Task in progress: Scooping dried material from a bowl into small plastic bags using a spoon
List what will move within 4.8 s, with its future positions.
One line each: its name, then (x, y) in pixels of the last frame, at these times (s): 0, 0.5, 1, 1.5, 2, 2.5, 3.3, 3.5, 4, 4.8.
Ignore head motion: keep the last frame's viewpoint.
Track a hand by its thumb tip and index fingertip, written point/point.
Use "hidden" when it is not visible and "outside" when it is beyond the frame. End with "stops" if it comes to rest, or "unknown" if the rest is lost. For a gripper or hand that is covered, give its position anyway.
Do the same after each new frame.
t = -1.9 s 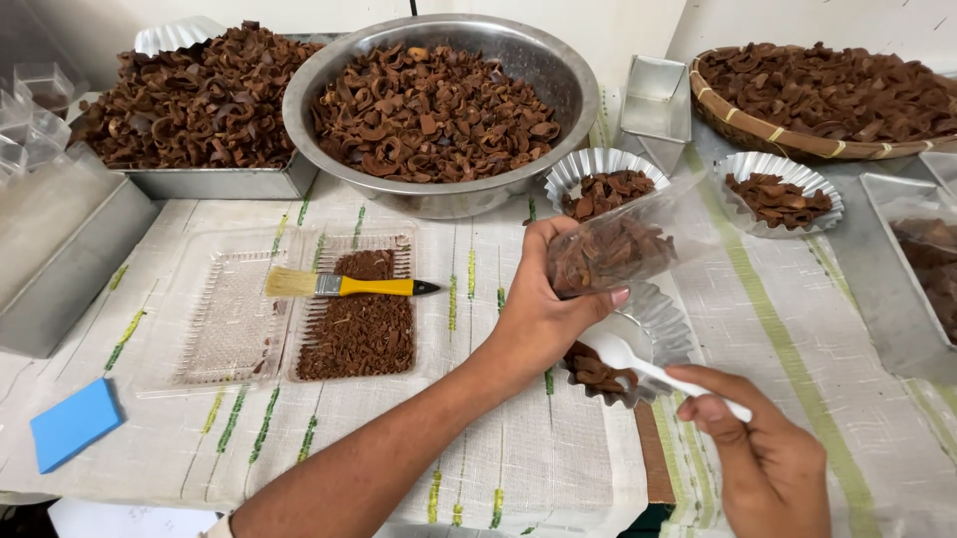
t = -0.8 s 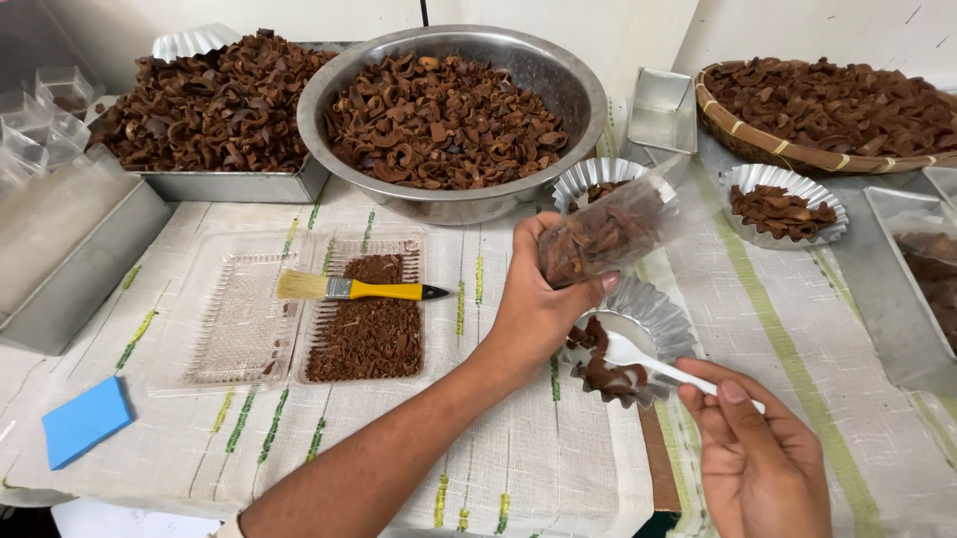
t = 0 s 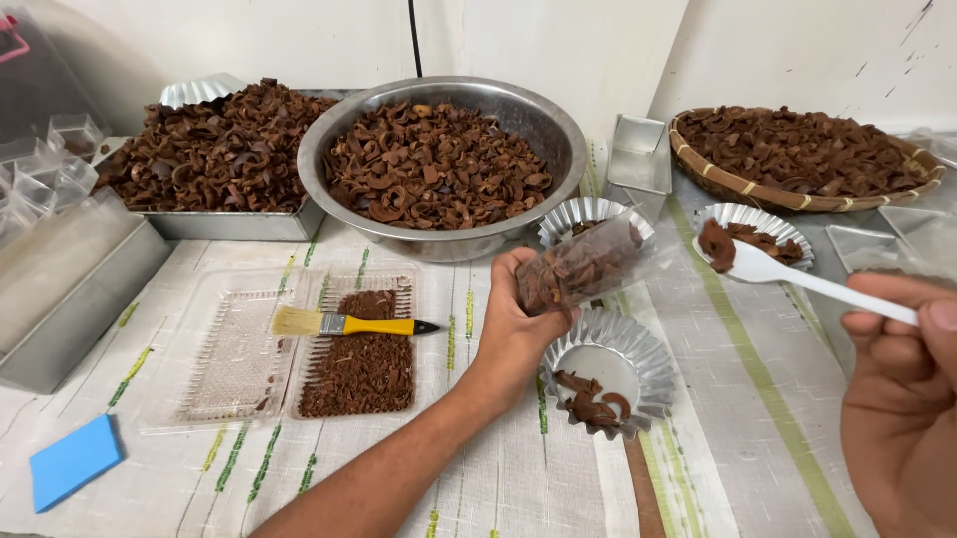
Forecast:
small clear plastic bag of dried pieces: (588, 266) (588, 261) (548, 246) (596, 275) (590, 270) (591, 274) (618, 285) (612, 281) (594, 273) (607, 280)
white plastic spoon: (808, 281) (750, 242) (817, 203) (685, 397) (639, 385) (621, 391) (635, 420) (642, 419) (649, 410) (638, 406)
left hand: (575, 318)/(543, 261) (576, 317)/(552, 266) (565, 305)/(566, 260) (598, 331)/(581, 281) (592, 325)/(573, 274) (593, 327)/(575, 278) (608, 333)/(578, 281) (606, 331)/(576, 279) (595, 318)/(564, 273) (603, 326)/(570, 278)
right hand: (924, 309)/(871, 286) (838, 251)/(786, 227) (926, 256)/(877, 228) (729, 405)/(701, 396) (673, 396)/(644, 384) (664, 421)/(636, 403) (673, 435)/(649, 418) (680, 424)/(651, 414) (701, 419)/(666, 399) (686, 412)/(648, 393)

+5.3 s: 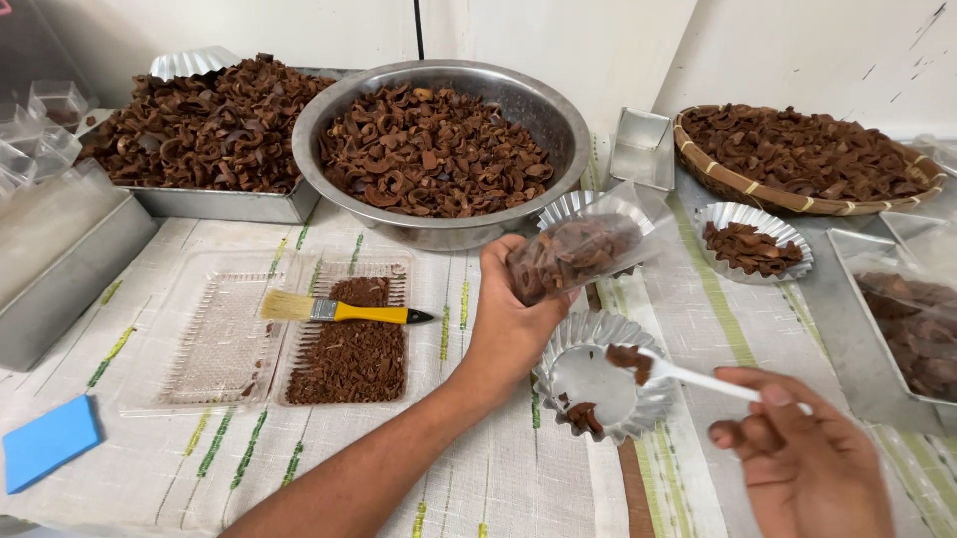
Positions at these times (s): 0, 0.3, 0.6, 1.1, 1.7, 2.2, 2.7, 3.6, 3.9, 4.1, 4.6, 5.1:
small clear plastic bag of dried pieces: (586, 251) (581, 249) (588, 252) (589, 254) (578, 253) (605, 271) (621, 274) (643, 301) (653, 314) (650, 309) (650, 304) (643, 298)
white plastic spoon: (700, 380) (804, 302) (807, 229) (779, 225) (787, 203) (655, 364) (630, 408) (647, 409) (645, 434) (633, 443) (647, 430) (644, 435)
left hand: (577, 294)/(535, 245) (573, 293)/(531, 247) (583, 302)/(544, 256) (585, 302)/(547, 257) (578, 297)/(556, 255) (597, 317)/(572, 269) (606, 325)/(579, 270) (625, 348)/(598, 286) (636, 358)/(604, 297) (635, 355)/(602, 293) (632, 350)/(601, 290) (626, 344)/(594, 287)
right hand: (768, 394)/(732, 377) (918, 315)/(868, 310) (910, 218)/(856, 225) (877, 217)/(845, 230) (898, 232)/(853, 221) (704, 385)/(672, 365) (686, 425)/(653, 407) (687, 432)/(658, 414) (687, 459)/(658, 426) (677, 491)/(638, 442) (694, 444)/(664, 429) (693, 447)/(663, 430)

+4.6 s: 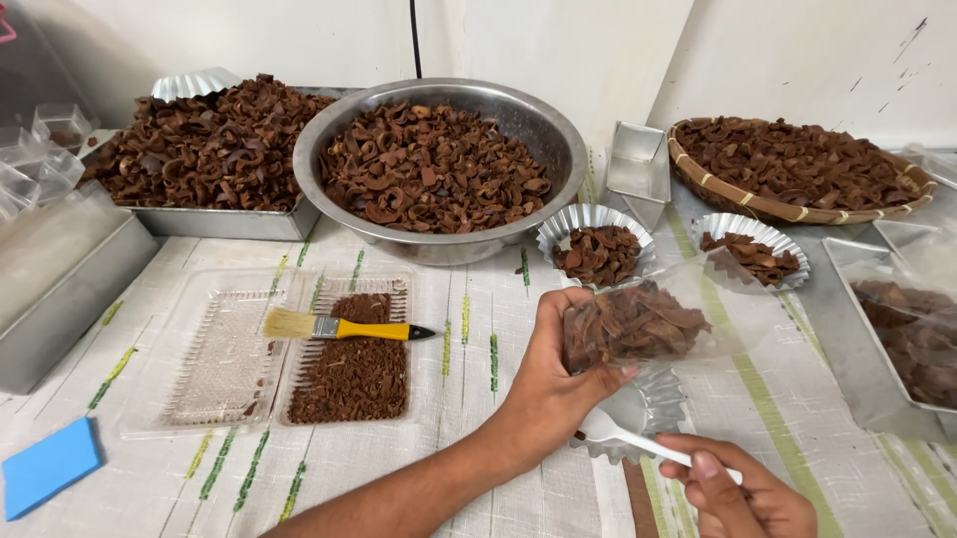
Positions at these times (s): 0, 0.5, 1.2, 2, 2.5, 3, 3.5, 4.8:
small clear plastic bag of dried pieces: (650, 320) (643, 314) (637, 309) (585, 272) (598, 278) (574, 266) (614, 286) (620, 294)
white plastic spoon: (650, 445) (648, 450) (651, 445) (715, 416) (692, 418) (669, 421) (645, 424) hidden
left hand: (634, 366)/(601, 307) (627, 360)/(595, 303) (624, 356)/(589, 300) (587, 319)/(546, 269) (589, 324)/(552, 277) (574, 312)/(554, 278) (596, 337)/(565, 288) (605, 356)/(629, 325)
right hand: (698, 459)/(668, 444) (697, 462)/(667, 445) (705, 461)/(672, 436) (785, 442)/(757, 426) unknown

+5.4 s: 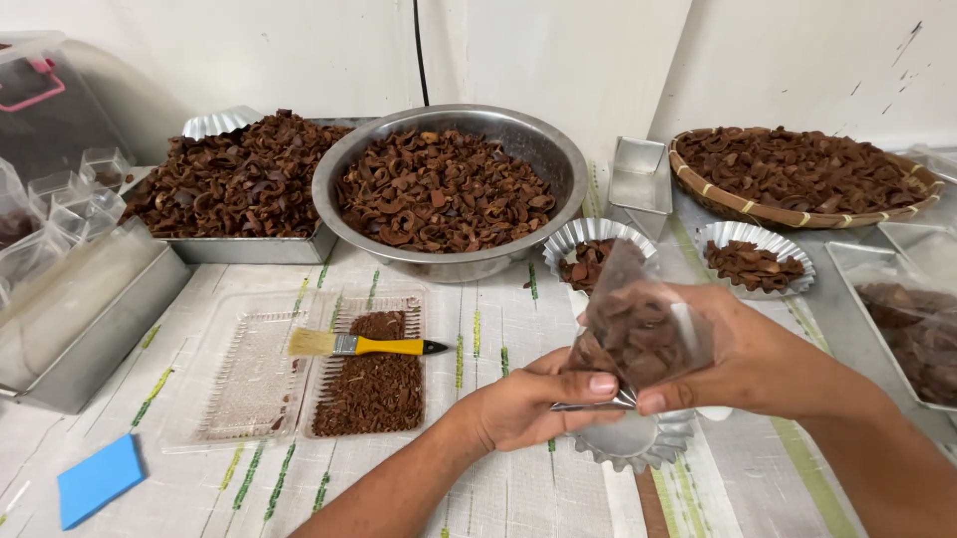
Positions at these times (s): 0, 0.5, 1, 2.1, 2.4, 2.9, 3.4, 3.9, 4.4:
small clear plastic bag of dried pieces: (636, 332) (646, 310) (633, 320) (625, 330) (629, 330) (641, 344) (644, 349) (639, 356) (659, 366)
white plastic spoon: (709, 392) (701, 360) (701, 337) (693, 326) (703, 330) (709, 316) (716, 326) (704, 330) (731, 321)
left hand: (607, 390)/(635, 352) (638, 382)/(617, 307) (633, 395)/(624, 320) (641, 384)/(642, 338) (643, 411)/(636, 331) (647, 425)/(649, 343) (646, 424)/(647, 345) (644, 423)/(658, 359) (650, 420)/(634, 326)
right hand: (634, 411)/(583, 334) (632, 360)/(618, 311) (627, 346)/(618, 318) (628, 382)/(596, 304) (629, 365)/(611, 318) (630, 385)/(602, 329) (632, 364)/(593, 327) (624, 370)/(594, 331) (678, 346)/(691, 372)

